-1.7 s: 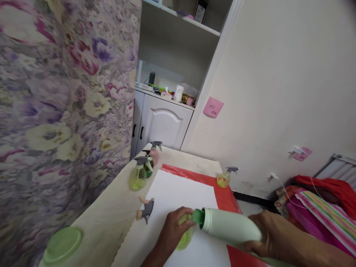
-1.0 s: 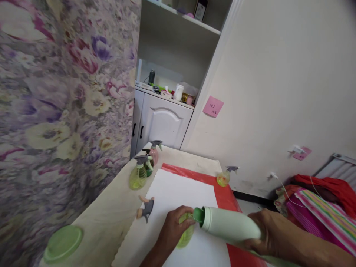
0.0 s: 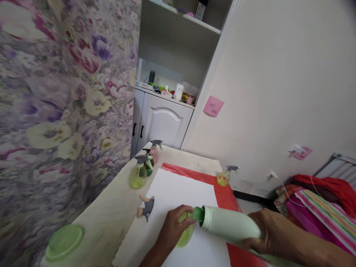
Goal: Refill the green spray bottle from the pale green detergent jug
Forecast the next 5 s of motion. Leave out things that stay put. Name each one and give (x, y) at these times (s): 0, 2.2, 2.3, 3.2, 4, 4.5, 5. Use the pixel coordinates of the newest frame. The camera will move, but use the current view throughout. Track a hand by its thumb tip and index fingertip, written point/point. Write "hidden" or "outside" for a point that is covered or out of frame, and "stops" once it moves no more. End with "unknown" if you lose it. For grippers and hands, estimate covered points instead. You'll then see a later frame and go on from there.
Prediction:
translucent green spray bottle body: (185, 231) (190, 225) (195, 227) (193, 241) (197, 244) (199, 244) hidden
grey and peach trigger spray head with tube: (147, 207) (147, 207) (147, 207) (147, 208) (192, 192) (201, 205) (205, 223)
pale green detergent jug: (232, 225) (203, 186) stops
left hand: (193, 220)/(196, 215) (194, 222)/(195, 213) (200, 224)/(200, 214) (139, 217)/(147, 207) (207, 210)/(192, 192) (217, 217)/(204, 203) (214, 234)/(210, 225)

